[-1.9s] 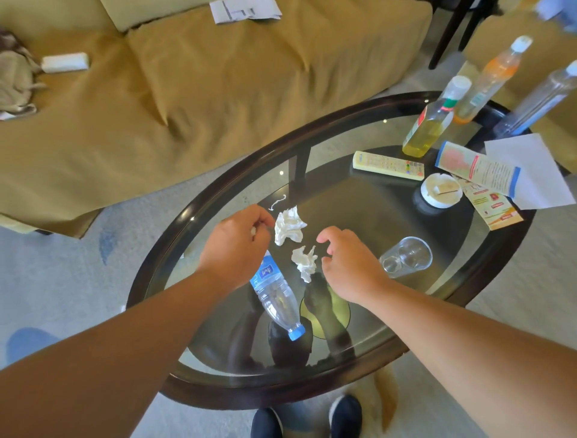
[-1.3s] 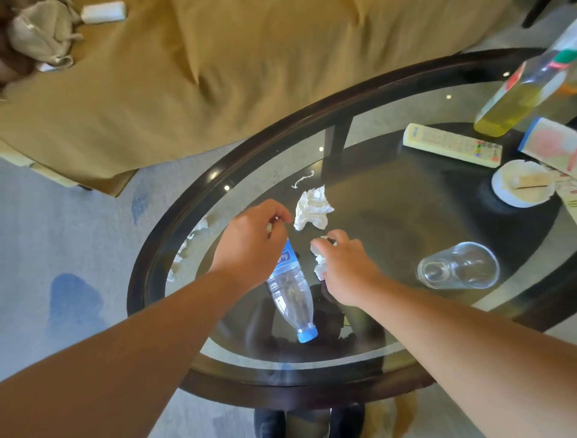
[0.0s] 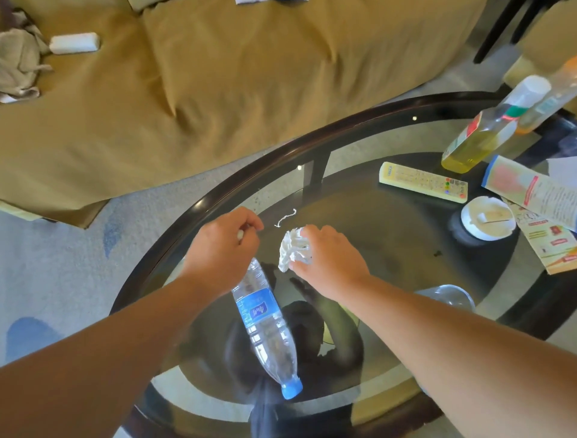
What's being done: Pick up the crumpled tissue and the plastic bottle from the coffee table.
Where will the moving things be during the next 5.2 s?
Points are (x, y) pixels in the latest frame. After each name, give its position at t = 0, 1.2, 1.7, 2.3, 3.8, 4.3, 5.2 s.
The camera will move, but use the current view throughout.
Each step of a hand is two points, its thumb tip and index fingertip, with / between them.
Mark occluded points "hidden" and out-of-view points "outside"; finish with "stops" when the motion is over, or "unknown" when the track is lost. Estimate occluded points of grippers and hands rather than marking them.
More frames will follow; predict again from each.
large crumpled white tissue: (294, 249) (319, 224) (330, 230) (328, 244) (422, 152) hidden hidden
white tissue wad: (241, 235) (256, 216) hidden hidden (268, 205) hidden hidden
left hand: (246, 226)/(261, 232) (261, 209)/(268, 207) (279, 222)/(277, 214) (277, 224)/(271, 220) (315, 180)/(294, 215) unknown
right hand: (292, 259)/(302, 238) (307, 217)/(326, 231) (320, 221)/(339, 237) (316, 232)/(334, 248) (387, 112)/(422, 163) unknown

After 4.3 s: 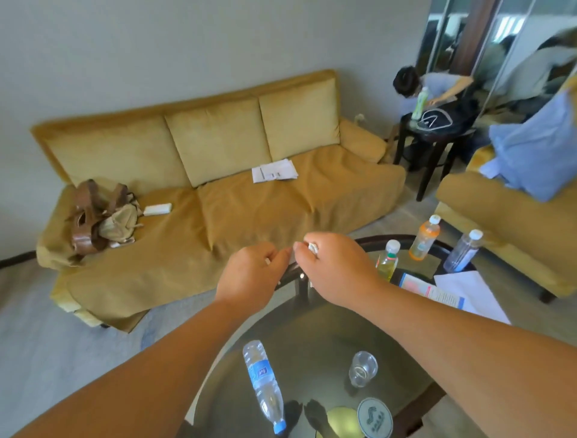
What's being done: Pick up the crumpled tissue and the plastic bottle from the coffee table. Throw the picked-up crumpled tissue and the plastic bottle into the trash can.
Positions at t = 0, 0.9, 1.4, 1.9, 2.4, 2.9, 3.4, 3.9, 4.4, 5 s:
white tissue wad: (269, 261) outside hidden hidden hidden hidden hidden hidden hidden hidden
left hand: (284, 247)/(266, 275) outside unknown

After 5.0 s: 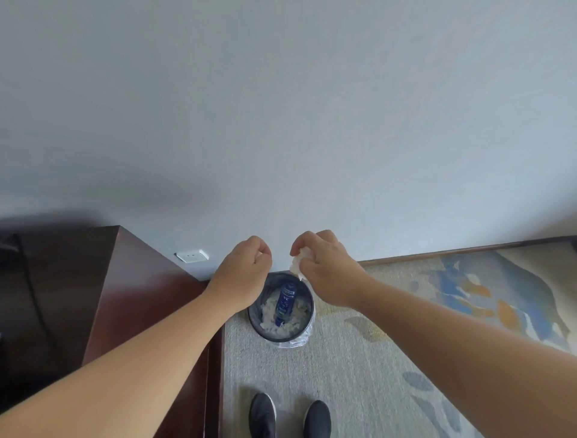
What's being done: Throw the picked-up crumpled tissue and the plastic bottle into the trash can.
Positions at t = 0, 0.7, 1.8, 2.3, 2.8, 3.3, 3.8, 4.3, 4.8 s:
large crumpled white tissue: (299, 263) (284, 286) hidden hidden hidden hidden hidden hidden hidden
left hand: (261, 253)/(270, 257) (273, 283)/(269, 279) (238, 227)/(239, 207) outside unknown
right hand: (306, 253)/(289, 249) (284, 282)/(278, 280) (275, 216)/(274, 197) unknown

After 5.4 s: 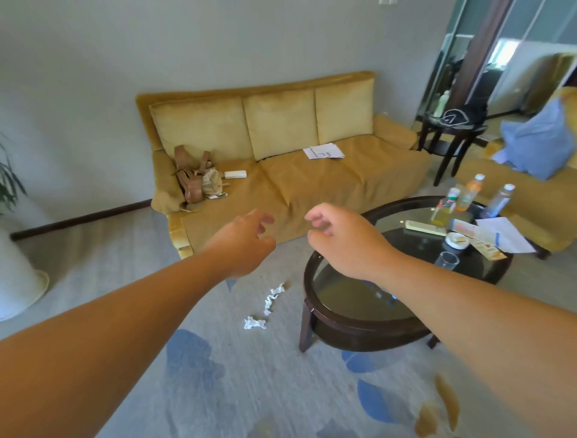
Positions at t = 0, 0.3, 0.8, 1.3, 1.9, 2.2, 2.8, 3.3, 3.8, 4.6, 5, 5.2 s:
crumpled white tissue: (255, 323) (255, 323) (255, 323) (255, 323) (255, 323) (255, 323) (255, 323) (255, 323) (260, 323) (265, 308) stops
left hand: (274, 235)/(275, 216) (263, 202)/(264, 188) (246, 185)/(249, 178) (259, 198)/(262, 193) (269, 211)/(271, 206) (260, 222)/(264, 218) (255, 272)/(259, 268) (257, 306)/(260, 302) (254, 325)/(259, 318) (261, 307)/(260, 308) (267, 312)/(270, 309) (266, 315)/(267, 314)
right hand: (309, 228)/(303, 215) (287, 190)/(282, 182) (260, 176)/(260, 171) (273, 193)/(273, 191) (279, 204)/(280, 204) (269, 213)/(271, 214) (264, 267)/(266, 266) (264, 299)/(265, 298) (265, 309)/(267, 308) (270, 307)/(271, 305) stops

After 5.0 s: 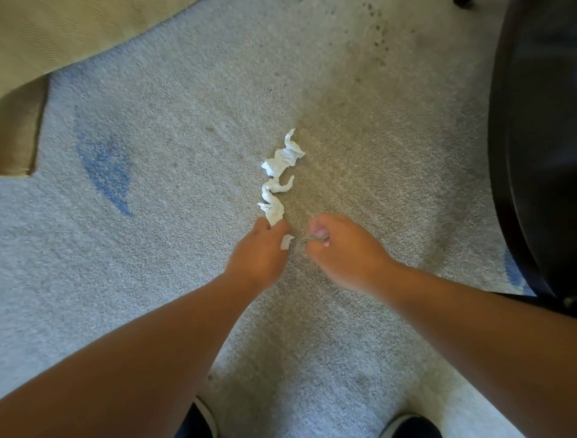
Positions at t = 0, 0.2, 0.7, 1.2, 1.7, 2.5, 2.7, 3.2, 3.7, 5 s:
crumpled white tissue: (268, 246) (264, 248) (255, 254) hidden hidden hidden hidden hidden hidden hidden
small white tissue scrap: (287, 241) (282, 253) hidden hidden hidden hidden hidden hidden hidden hidden
twisted white tissue: (273, 199) (273, 199) (273, 199) (273, 199) (276, 193) (254, 197) (245, 204) (250, 187) hidden hidden
crumpled white tissue with pointed tip: (284, 157) (284, 157) (284, 157) (284, 157) (284, 157) (284, 157) (284, 157) (284, 157) (292, 153) (325, 83)
left hand: (284, 244)/(287, 227) (283, 250)/(284, 245) (259, 206)/(254, 206) (245, 200)/(260, 206) (282, 224)/(283, 208) (241, 199)/(244, 182) (224, 194)/(244, 184) (250, 189)/(253, 185) (275, 177)/(292, 138) (441, 3)/(322, 120)
right hand: (309, 239)/(305, 225) (307, 240)/(303, 224) (301, 231)/(297, 215) (304, 227)/(301, 210) (314, 232)/(310, 214) (304, 235)/(297, 218) (306, 232)/(299, 215) (304, 215)/(299, 199) (315, 204)/(309, 191) unknown

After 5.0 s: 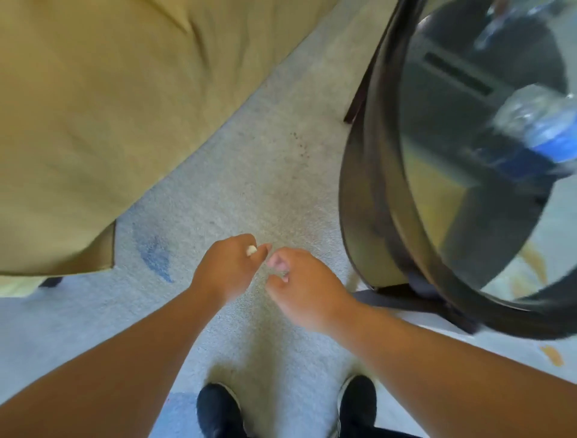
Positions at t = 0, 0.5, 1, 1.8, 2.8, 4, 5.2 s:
crumpled white tissue with pointed tip: (252, 250) (367, 243) outside outside hidden hidden hidden
left hand: (266, 242)/(250, 262) (408, 167)/(390, 225) outside outside outside unknown
right hand: (266, 272)/(264, 257) (538, 252)/(484, 219) outside outside (567, 143)/(571, 117) unknown

